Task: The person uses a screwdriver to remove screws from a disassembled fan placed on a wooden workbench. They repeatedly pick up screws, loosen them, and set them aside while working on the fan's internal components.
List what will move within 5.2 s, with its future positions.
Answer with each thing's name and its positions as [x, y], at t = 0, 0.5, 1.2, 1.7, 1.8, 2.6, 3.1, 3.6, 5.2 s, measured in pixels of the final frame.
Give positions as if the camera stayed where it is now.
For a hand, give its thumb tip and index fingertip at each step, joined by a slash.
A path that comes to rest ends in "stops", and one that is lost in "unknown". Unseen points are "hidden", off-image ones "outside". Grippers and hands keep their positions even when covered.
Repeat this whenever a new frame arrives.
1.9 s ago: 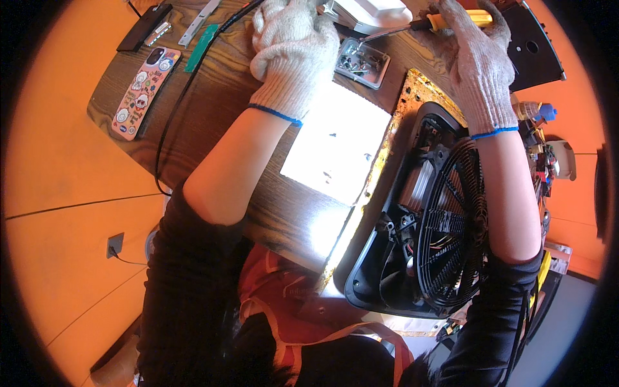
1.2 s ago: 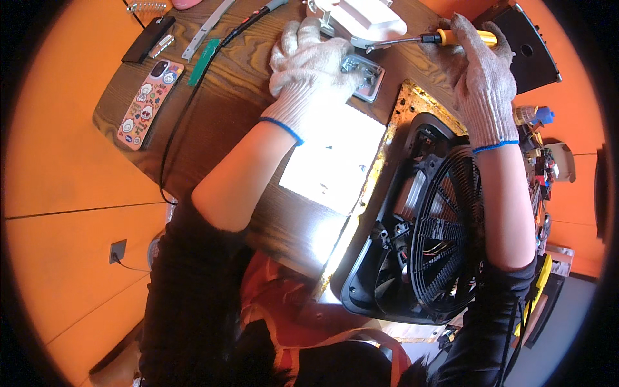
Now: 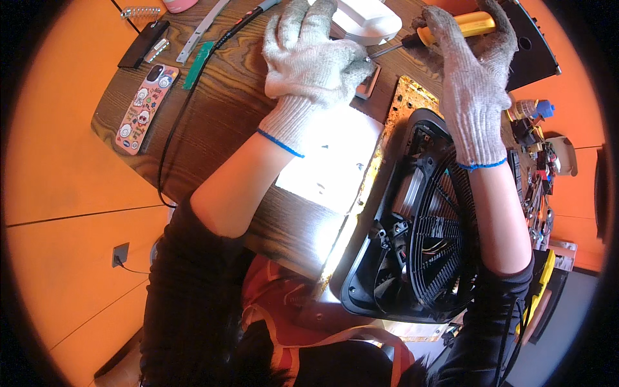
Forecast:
yellow-handled screwdriver: [426, 36] [441, 35] [527, 110] [526, 107] [521, 105] [511, 93] [572, 161] [529, 142] [415, 93]
small silver screw: [368, 58] [387, 72] [416, 96] [420, 101] [420, 104] [414, 96] hidden hidden hidden
left hand: [364, 63]/[351, 46] [371, 77]/[367, 65] [404, 111]/[415, 96] [406, 117]/[414, 103] [408, 113]/[412, 99] [402, 106]/[410, 88] [404, 105]/[411, 89] [378, 57]/[389, 62] [360, 55]/[386, 63]
right hand: [447, 14]/[490, 5] [463, 20]/[502, 16] [544, 131]/[562, 109] [541, 130]/[561, 105] [541, 129]/[560, 103] [531, 137]/[541, 106] [566, 204]/[582, 172] [545, 180]/[548, 147] [376, 124]/[398, 69]

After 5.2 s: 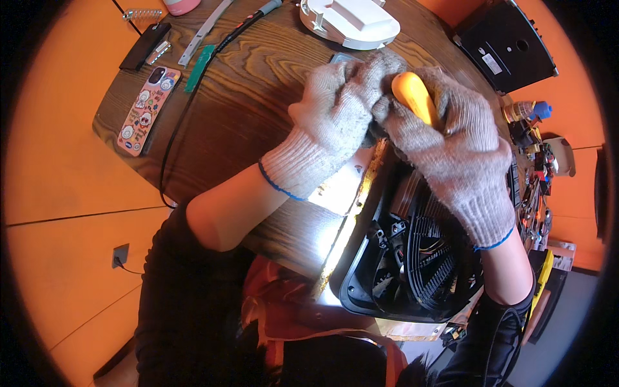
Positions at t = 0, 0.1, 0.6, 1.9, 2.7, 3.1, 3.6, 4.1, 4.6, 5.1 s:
yellow-handled screwdriver: [412, 97] [427, 96] [457, 149] [502, 143] [513, 151] [506, 153] [510, 154] [498, 155] [502, 146] [494, 157]
small silver screw: hidden hidden hidden [407, 92] [396, 79] [396, 81] [400, 93] [393, 94] [395, 100] [396, 104]
left hand: [359, 60]/[384, 67] [364, 62]/[396, 72] [424, 111]/[430, 85] [393, 96]/[404, 79] [387, 84]/[395, 62] [387, 90]/[401, 63] [378, 103]/[389, 80] [370, 99]/[379, 81] [383, 103]/[391, 88] [354, 116]/[351, 77]
right hand: [375, 127]/[396, 74] [390, 116]/[402, 80] [441, 127]/[432, 99] [563, 193]/[536, 123] [559, 232]/[551, 162] [555, 228]/[548, 157] [579, 189]/[539, 144] [542, 195]/[519, 150] [545, 168]/[541, 139] [534, 171]/[521, 145]

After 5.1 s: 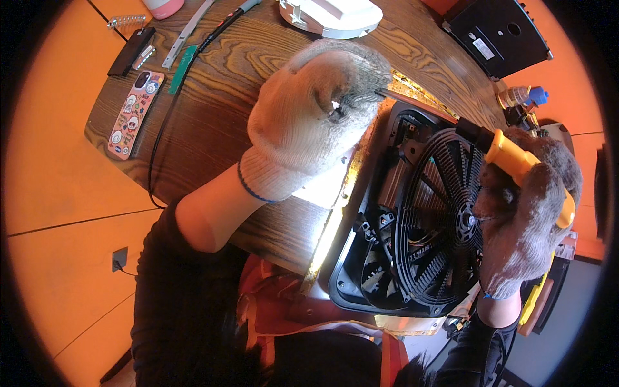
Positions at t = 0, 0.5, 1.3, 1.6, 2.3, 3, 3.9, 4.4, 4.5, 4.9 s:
yellow-handled screwdriver: [486, 141] [504, 134] [524, 179] [503, 167] [496, 139] [503, 137] [502, 133] stops
small silver screw: [379, 91] [386, 84] [431, 153] [415, 151] stops
left hand: [336, 106]/[331, 67] [333, 102]/[339, 63] [356, 84]/[358, 61] [349, 84]/[349, 58] [363, 76]/[364, 61] [358, 56]/[368, 43] [373, 73]/[375, 49] [372, 73]/[371, 52] stops
right hand: [530, 154]/[515, 128] [557, 156]/[528, 129] [564, 185]/[566, 155] [521, 166]/[531, 144] [526, 127]/[546, 88] [550, 117]/[571, 80] unknown

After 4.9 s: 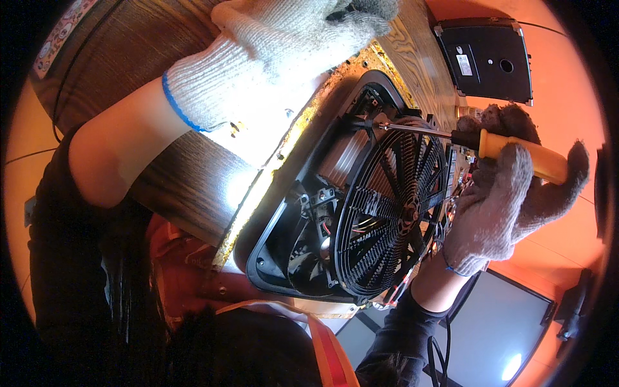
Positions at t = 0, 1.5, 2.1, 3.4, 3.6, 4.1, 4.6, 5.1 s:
left hand: [362, 30]/[374, 9] [364, 28]/[374, 10] [371, 30]/[388, 8] [371, 38]/[383, 16] [371, 34]/[383, 13] [373, 28]/[382, 8] [366, 30]/[379, 10] [372, 31]/[382, 13]
right hand: [510, 136]/[572, 131] [503, 144]/[568, 128] [495, 158]/[578, 135] [505, 148]/[554, 128] [519, 158]/[568, 111] [519, 140]/[569, 111] [503, 138]/[561, 110] [498, 132]/[563, 111]

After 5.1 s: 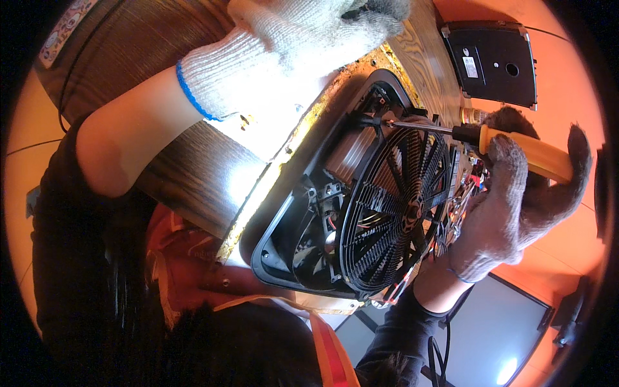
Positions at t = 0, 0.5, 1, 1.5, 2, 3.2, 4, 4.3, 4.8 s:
yellow-handled screwdriver: [482, 138] [475, 153] [482, 141] [482, 138] [483, 134] [485, 140] [479, 145] [478, 150] [479, 144]
right hand: [503, 137]/[567, 120] [493, 151]/[582, 146] [497, 142]/[575, 123] [496, 135]/[576, 115] [498, 135]/[571, 108] [522, 155]/[563, 121] [522, 146]/[559, 130] [519, 155]/[583, 143] [503, 145]/[570, 124]

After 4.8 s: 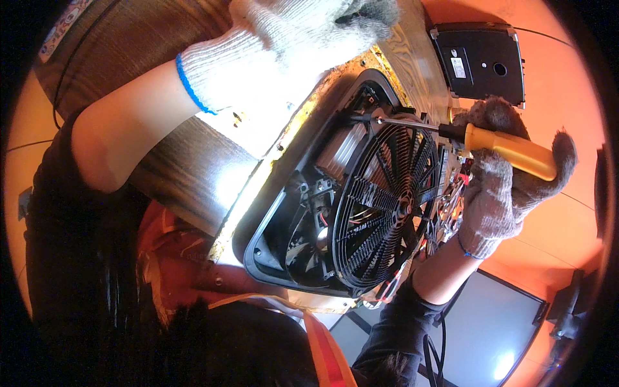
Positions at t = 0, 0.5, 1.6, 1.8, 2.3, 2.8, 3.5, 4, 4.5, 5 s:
yellow-handled screwdriver: [467, 135] [453, 158] [463, 166] [494, 238] [486, 212] [442, 29] [395, 21] [381, 21] [394, 24] [396, 27]
left hand: [370, 28]/[374, 10] [375, 31]/[376, 17] outside outside outside [274, 27]/outside outside [228, 20]/[230, 8] [234, 25]/[236, 10] [237, 31]/[238, 13]
right hand: [490, 135]/[555, 114] [478, 154]/[566, 185] [516, 190]/[548, 188] [500, 258]/[508, 246] [489, 232]/[488, 211] [503, 67]/[495, 44] [439, 34]/[435, 19] [426, 33]/[424, 19] [438, 37]/[435, 28] [441, 43]/[444, 32]

